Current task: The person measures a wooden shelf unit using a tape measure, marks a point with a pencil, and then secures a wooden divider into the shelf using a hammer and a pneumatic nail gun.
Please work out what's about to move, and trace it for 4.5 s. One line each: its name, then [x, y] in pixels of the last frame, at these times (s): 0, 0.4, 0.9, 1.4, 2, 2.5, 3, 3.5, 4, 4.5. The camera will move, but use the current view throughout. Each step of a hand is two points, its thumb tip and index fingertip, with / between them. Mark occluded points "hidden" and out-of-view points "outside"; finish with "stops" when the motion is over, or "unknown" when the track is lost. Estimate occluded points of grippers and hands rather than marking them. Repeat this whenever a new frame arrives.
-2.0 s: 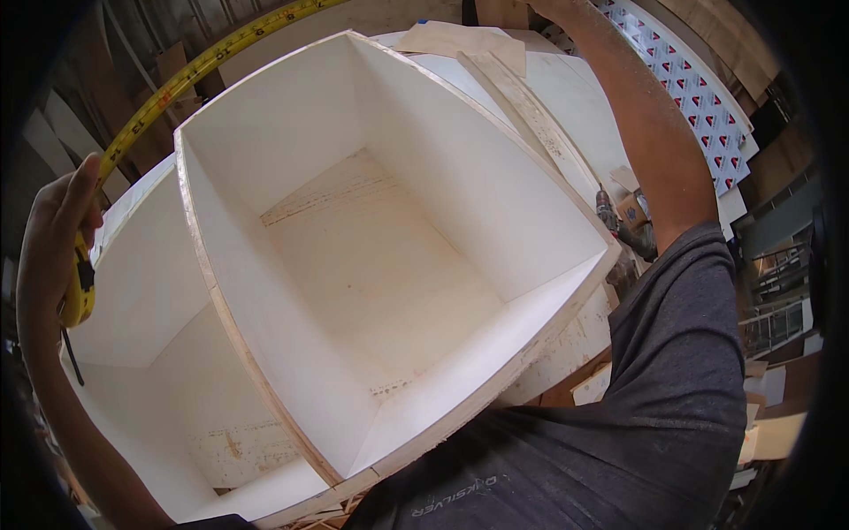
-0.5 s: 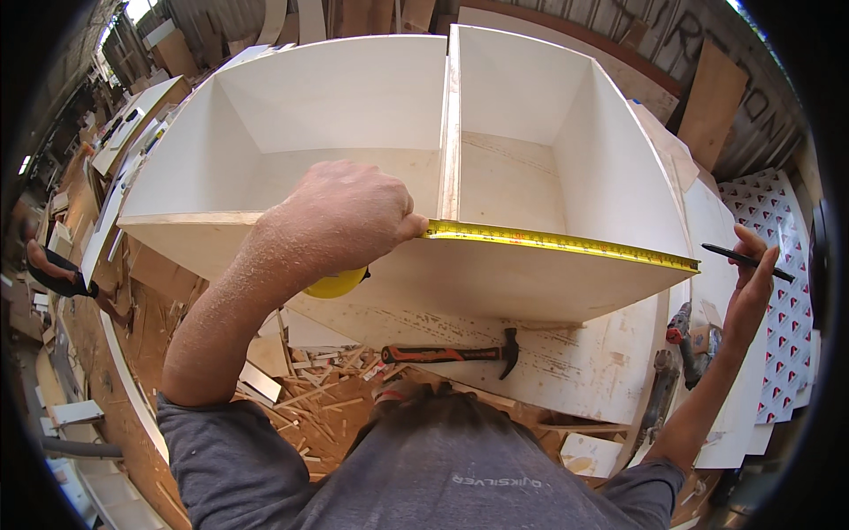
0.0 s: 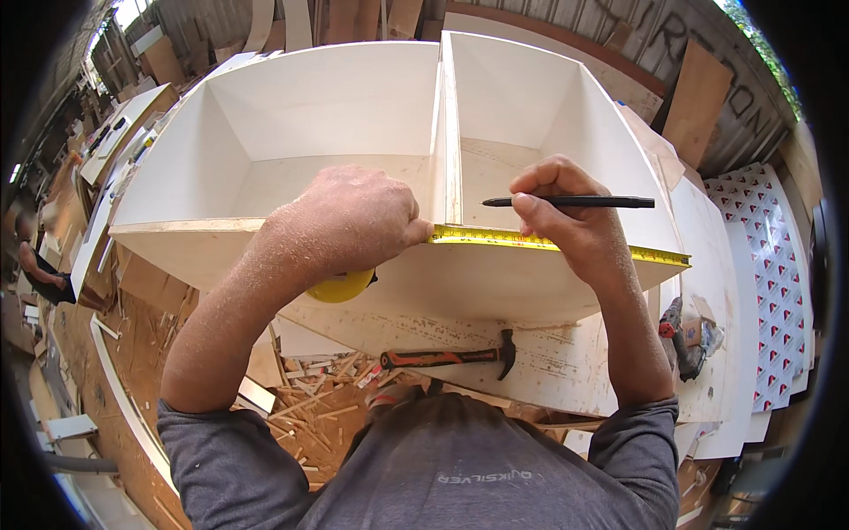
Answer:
yellow tape measure: [340, 278] [336, 277] [335, 277] [335, 277] [335, 278] [338, 278] [337, 278] [333, 282] [544, 414] [603, 384]
black pencil: [570, 201] [539, 204] [540, 204] [542, 204] [541, 205] [541, 206] [542, 207] [556, 206] [675, 401] [713, 377]
left hand: [423, 228]/[385, 239] [421, 227]/[388, 238] [423, 227]/[385, 239] [423, 227]/[384, 240] [422, 228]/[385, 240] [423, 228]/[387, 239] [423, 229]/[388, 238] [426, 234]/[389, 241] [595, 372]/[590, 354] [610, 369]/[606, 339]
right hand: [518, 198]/[516, 193] [487, 213]/[493, 216] stops

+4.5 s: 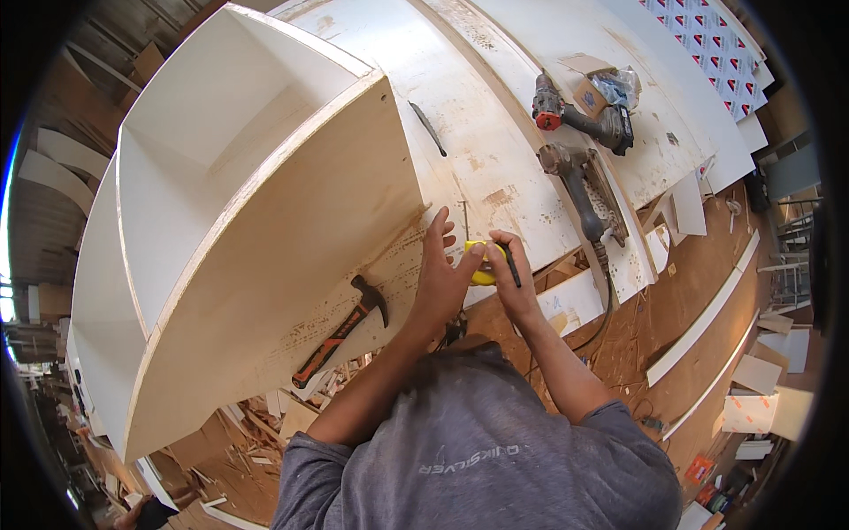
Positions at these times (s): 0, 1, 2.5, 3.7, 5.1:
yellow tape measure: [482, 262] [482, 212] stops
black pencil: [512, 265] [397, 202] stops
orange and black claw hammer: [340, 331] [340, 337] [126, 366] [109, 386] [146, 365]
white wooden divider panel: [166, 205] [166, 205] [184, 235] [180, 237] [172, 234]
left hand: [470, 246]/[443, 213] [135, 375]/[121, 351] [174, 257]/[143, 209] [185, 268]/[143, 224] [188, 276]/[150, 225]
right hand: [493, 246]/[490, 236] [367, 315]/[369, 299] [136, 389]/[131, 358] [123, 415]/[120, 378] [176, 427]/[134, 384]

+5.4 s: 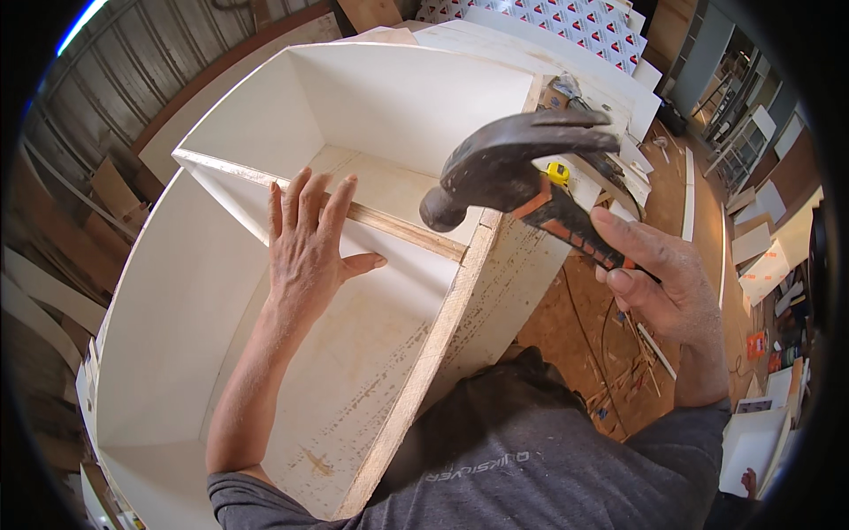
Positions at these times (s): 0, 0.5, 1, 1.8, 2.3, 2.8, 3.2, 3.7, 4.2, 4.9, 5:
orange and black claw hammer: [557, 215] [568, 214] [566, 207] [610, 219] [619, 168] [524, 231] [598, 208] [559, 271] [526, 262] [529, 255] [529, 255]
white wooden divider panel: [318, 238] [320, 237] [312, 236] [324, 231] [325, 242] [322, 238] [320, 239] [314, 224] stops
left hand: [369, 262]/[352, 176] [370, 260]/[354, 176] [381, 261]/[359, 179] [384, 269]/[387, 197] [393, 270]/[389, 197] [398, 266]/[389, 204] [396, 267]/[387, 193] [407, 269]/[388, 194] [404, 278]/[385, 200] [406, 282]/[408, 206] [403, 283]/[408, 206]
right hand: [608, 279]/[587, 217] [606, 279]/[585, 220] [608, 268]/[590, 215] [611, 243]/[612, 205] [625, 246]/[611, 182] [596, 270]/[560, 216] [612, 251]/[615, 196] [564, 251]/[560, 243] [528, 246]/[533, 241] [539, 194]/[542, 172] [533, 198]/[534, 171]

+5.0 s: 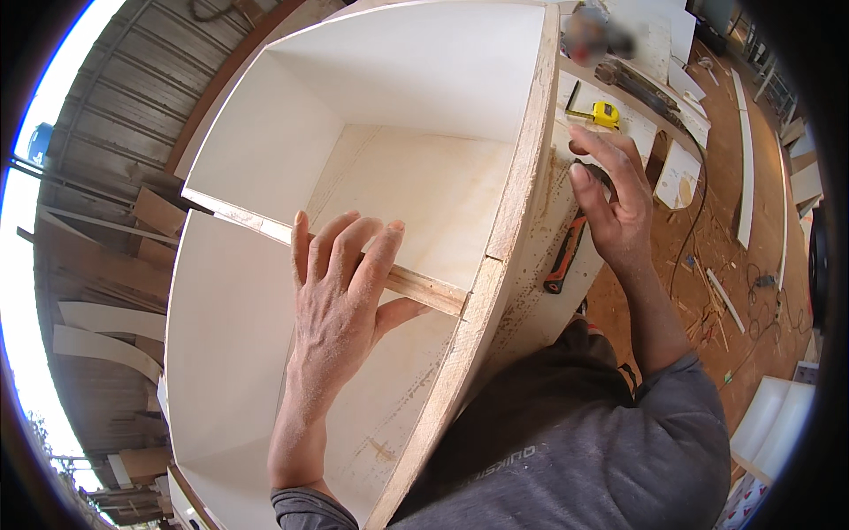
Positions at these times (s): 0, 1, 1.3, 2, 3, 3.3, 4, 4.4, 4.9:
grey pneumatic nail gun: [639, 89] [639, 89] [639, 89] [639, 89] [639, 89] [639, 89] [624, 67] [701, 108] [620, 291]
left hand: [420, 306]/[403, 226] [418, 303]/[402, 226] [397, 301]/[399, 220] [500, 332]/[437, 342] [484, 314]/[437, 328] [462, 351]/[420, 352] [492, 325]/[439, 351] [496, 306]/[443, 325] [493, 307]/[437, 320]
right hand: [570, 181]/[567, 141] [473, 224]/[510, 217] [473, 240]/[502, 217] [502, 265]/[494, 218] [534, 211]/[514, 167] [592, 70]/[586, 63] [642, 90]/[634, 70] [697, 118]/[695, 112] [609, 329]/[598, 288]

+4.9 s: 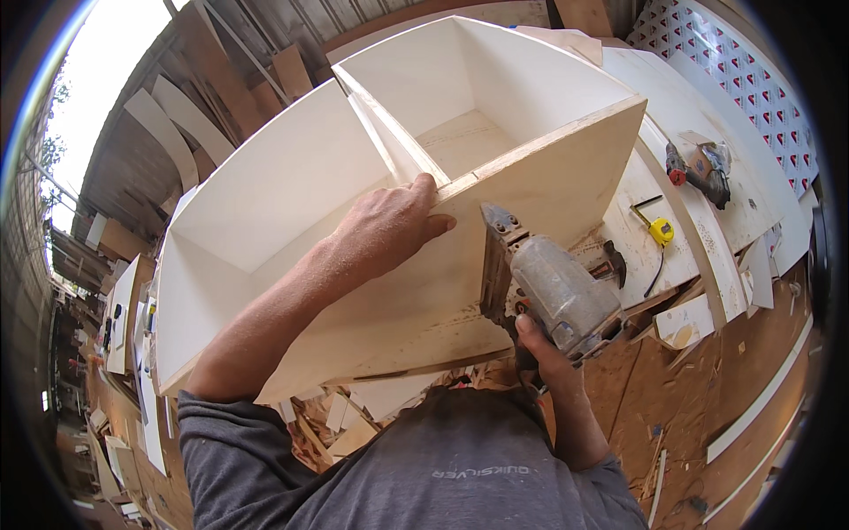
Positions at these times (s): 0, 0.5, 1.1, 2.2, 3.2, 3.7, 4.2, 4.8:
grey pneumatic nail gun: [544, 291] [526, 284] [518, 277] [628, 314] [641, 337] [659, 309] [742, 213] [734, 218]
left hand: [452, 221]/[418, 209] [453, 223]/[416, 207] [453, 222]/[418, 204] [529, 350]/[550, 313] [500, 328]/[505, 294] [437, 224]/[443, 184] [399, 228]/[391, 205] [359, 205]/[356, 216]
right hand: [521, 320]/[535, 291] [492, 318]/[508, 291] [490, 318]/[503, 283] [649, 312]/[636, 293] [672, 337]/[660, 314] [696, 307]/[686, 289] [737, 228]/[746, 214] [732, 231]/[739, 217]

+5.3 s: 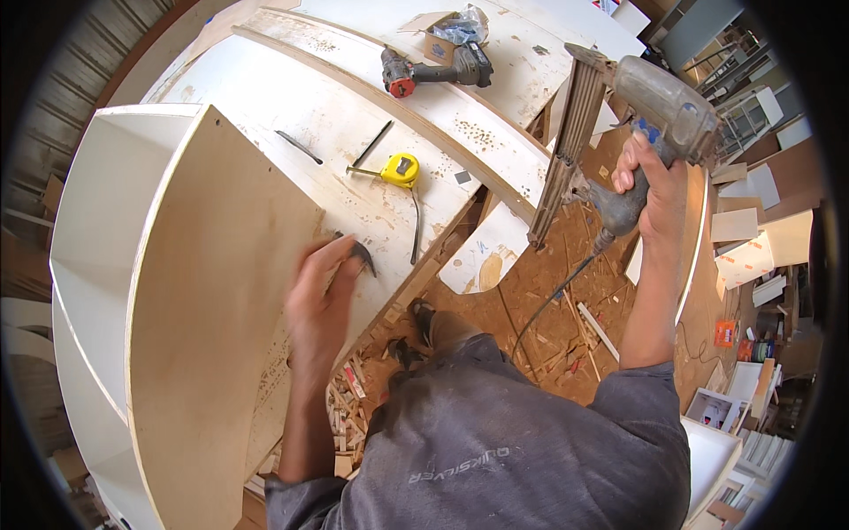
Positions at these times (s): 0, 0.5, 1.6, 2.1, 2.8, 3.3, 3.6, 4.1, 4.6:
grey pneumatic nail gun: [630, 139] [641, 153] [583, 146] [646, 228] [600, 277] [612, 258] [614, 266] [633, 211] [489, 140]
small grey strip of nails: [462, 176] hidden [475, 158] [493, 233] hidden hidden hidden hidden hidden
left hand: [341, 265]/[338, 246] [459, 190]/[454, 180] [466, 158]/[461, 154] [483, 226]/[480, 220] [405, 334]/[399, 330] [406, 270]/[398, 267] [387, 307]/[377, 308] [369, 308]/[366, 309] [369, 337]/[366, 334]
right hand: [637, 134]/[635, 140] [668, 154]/[656, 160] [597, 134]/[594, 143] [669, 218]/[661, 226] [611, 244]/[609, 251] [617, 231]/[616, 240] [621, 238]/[621, 248] [631, 192]/[633, 196] [508, 154]/[497, 109]

